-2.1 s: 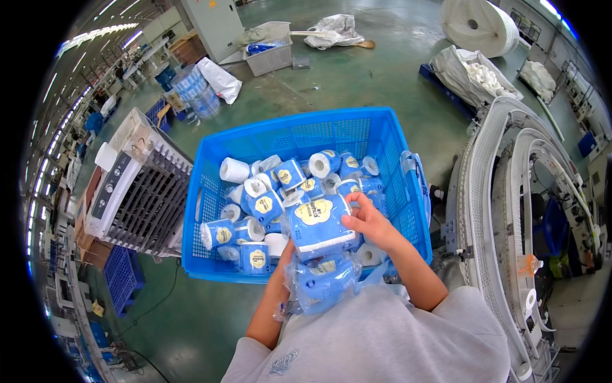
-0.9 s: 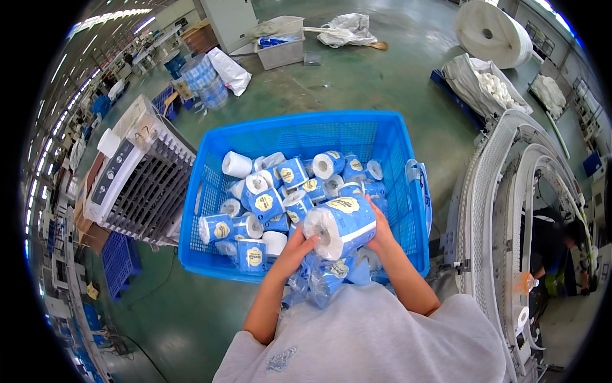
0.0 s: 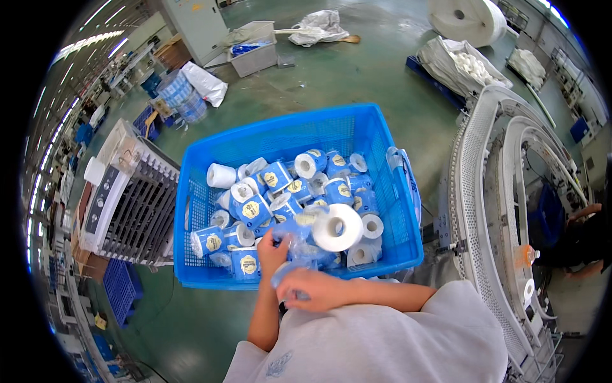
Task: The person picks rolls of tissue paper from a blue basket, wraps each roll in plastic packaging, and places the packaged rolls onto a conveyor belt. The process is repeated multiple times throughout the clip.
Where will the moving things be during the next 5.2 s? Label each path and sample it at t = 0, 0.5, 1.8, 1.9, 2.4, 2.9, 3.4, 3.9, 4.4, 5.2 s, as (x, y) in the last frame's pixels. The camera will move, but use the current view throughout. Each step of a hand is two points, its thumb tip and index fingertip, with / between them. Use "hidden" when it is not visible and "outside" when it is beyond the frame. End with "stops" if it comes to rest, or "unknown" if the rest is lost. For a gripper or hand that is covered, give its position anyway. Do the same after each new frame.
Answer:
tissue roll with blue wrapper: hidden (283, 205) (309, 226) (309, 228) (306, 232) (286, 221) (447, 175) (478, 234) (484, 263) hidden
bunch of crumpled blue plastic wrappers: (298, 251) (251, 248) (297, 278) (299, 278) (302, 282) (304, 278) (293, 246) (257, 247) (253, 245) (255, 283)
left hand: (286, 238)/(283, 230) (241, 240)/(231, 231) (292, 243)/(294, 237) (290, 244)/(294, 239) (288, 247)/(293, 241) (294, 234)/(301, 230) (282, 234)/(281, 230) (233, 230)/(241, 238) (238, 247)/(237, 232) (233, 282)/(242, 288)
right hand: (292, 304)/(287, 300) (291, 188)/(284, 205) (325, 201)/(322, 209) (322, 204)/(328, 212) (328, 197)/(320, 210) (337, 209)/(345, 203) (456, 190)/(465, 180) (488, 236)/(485, 235) (416, 176)/(415, 168) (360, 206)/(364, 195)

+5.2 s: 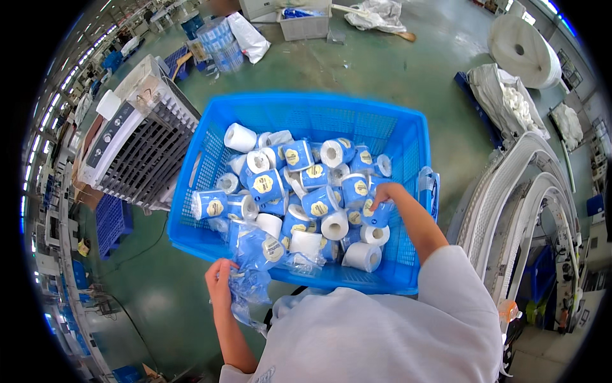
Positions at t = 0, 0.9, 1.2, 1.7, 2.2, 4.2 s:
tissue roll with blue wrapper: (377, 212) (321, 245) (314, 240) (328, 232) (343, 251) (343, 251)
bunch of crumpled blue plastic wrappers: (251, 268) (284, 289) (297, 296) (292, 262) (342, 257) (432, 359)
left hand: (227, 262)/(235, 270) (297, 269)/(297, 243) (296, 253)/(303, 243) (293, 237)/(293, 234) (327, 253)/(329, 224) (312, 198)/(310, 203)
right hand: (375, 211)/(381, 201) (350, 270)/(359, 255) (334, 282)/(343, 286) (323, 291)/(332, 289) (321, 293)/(329, 256) (446, 306)/(452, 300)

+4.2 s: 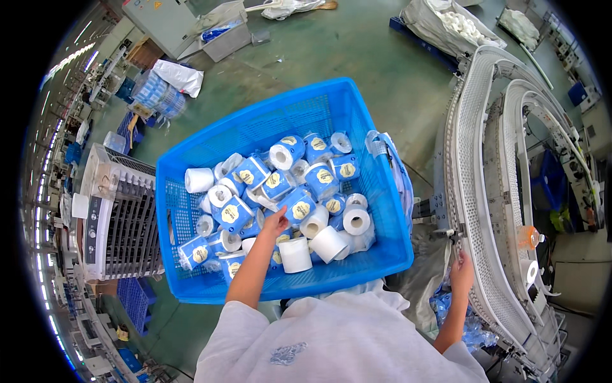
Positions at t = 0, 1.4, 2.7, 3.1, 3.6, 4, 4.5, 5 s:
tissue roll with blue wrapper: (297, 206) (268, 251) hidden hidden hidden hidden hidden hidden
tissue roll with blue wrapper: (321, 180) (321, 180) (321, 180) (318, 180) (317, 186) (283, 255) (300, 314) (289, 275)
crumpled blue plastic wrapper: hidden hidden (334, 302) (273, 284) (268, 315) (264, 287) (270, 297) (274, 305)
left hand: (283, 206)/(284, 211) (263, 257)/(268, 232) (329, 311)/(331, 296) (271, 286)/(261, 284) (251, 295)/(256, 284) (256, 265)/(261, 241) (251, 308)/(285, 287) (263, 261)/(291, 260)
right hand: (454, 261)/(459, 252) (348, 204)/(348, 181) (494, 210)/(507, 213) (324, 184)/(312, 165) (320, 186)/(314, 172) (294, 236)/(276, 226) (285, 255)/(285, 278) (301, 246)/(287, 252)

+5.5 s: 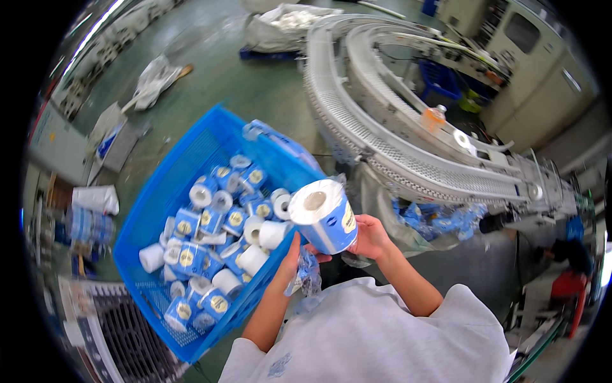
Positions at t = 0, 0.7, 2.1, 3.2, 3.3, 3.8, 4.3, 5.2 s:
tissue roll with blue wrapper: (323, 216) (525, 275) (528, 360) (521, 380) (521, 380) hidden hidden hidden
crumpled blue plastic wrapper: (306, 275) (445, 280) (525, 287) (529, 295) (528, 294) (517, 292) (462, 311) (436, 218)
left hand: (295, 234)/(321, 241) (457, 256)/(460, 268) (530, 279)/(527, 283) (534, 288)/(531, 293) (533, 288)/(529, 293) (523, 284)/(519, 288) (469, 292)/(467, 288) (365, 301)/(365, 294)
right hand: (355, 217)/(335, 218) (508, 287)/(505, 280) (523, 367)/(522, 367) (543, 321)/(546, 320) (544, 310)/(548, 307) (538, 299)/(542, 293) (488, 295)/(489, 284) (419, 218)/(425, 216)

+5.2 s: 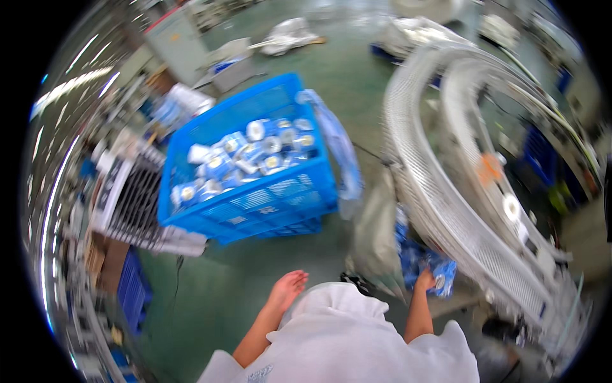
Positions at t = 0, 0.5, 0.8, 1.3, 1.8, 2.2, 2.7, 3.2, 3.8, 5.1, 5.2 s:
tissue roll with blue wrapper: (184, 194) (184, 194) (181, 192) (188, 183) (202, 198) (187, 189) (201, 197) (186, 186) (231, 132) (347, 147) (347, 147)
tissue roll with blue wrapper: hidden (207, 204) (207, 204) (207, 204) (207, 204) (207, 204) (207, 204) (207, 204) (207, 204) (207, 200) (205, 187)
crumpled blue plastic wrappers: hidden hidden hidden hidden hidden hidden hidden (221, 203) (237, 177) (194, 215) (186, 211)
left hand: (293, 277)/(299, 273) (250, 247)/(254, 245) (185, 207)/(176, 205) (186, 189)/(177, 187) (197, 199)/(193, 199) (200, 190)/(194, 190) (216, 196)/(208, 193) (201, 208)/(210, 200) (240, 160)/(232, 147) (203, 198)/(201, 192) (196, 186)/(200, 186)
right hand: (424, 266)/(432, 269) (386, 266)/(386, 266) (394, 247)/(391, 248) (224, 173)/(222, 158) (210, 186)/(209, 179) (202, 188)/(198, 172) (216, 165)/(221, 165) (230, 184)/(218, 179) (264, 125)/(265, 126) (356, 115)/(359, 105) (288, 128)/(287, 117)

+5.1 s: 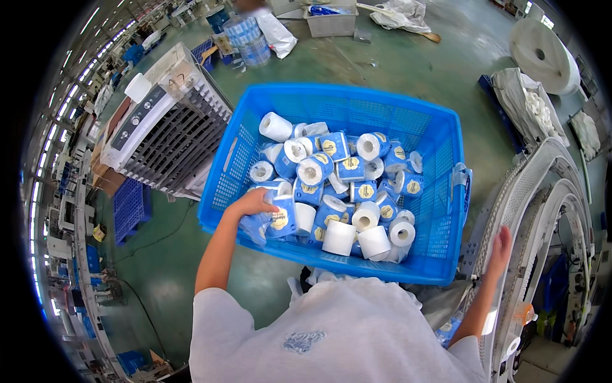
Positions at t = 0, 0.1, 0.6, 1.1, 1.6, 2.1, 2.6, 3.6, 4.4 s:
tissue roll with blue wrapper: (280, 216) (288, 212) (311, 240) (328, 256) (359, 278) (369, 264) (363, 254) hidden hidden
crumpled blue plastic wrappers: (254, 227) (250, 230) (282, 281) (277, 285) (295, 291) (312, 309) (310, 303) (289, 302) (283, 305)
left hand: (275, 213)/(272, 195) (276, 204)/(277, 198) (288, 225)/(291, 231) (292, 234)/(313, 232) (320, 240)/(336, 238) (336, 268)/(330, 262) (332, 278)/(316, 282) (284, 303)/(276, 303) (274, 286)/(276, 279)
right hand: (495, 240)/(504, 230) (444, 229)/(449, 211) (332, 245)/(333, 220) (348, 228)/(349, 227) (350, 220)/(356, 214) (382, 258)/(373, 238) (376, 249)/(363, 248) (306, 221)/(303, 207) (339, 203)/(344, 189)

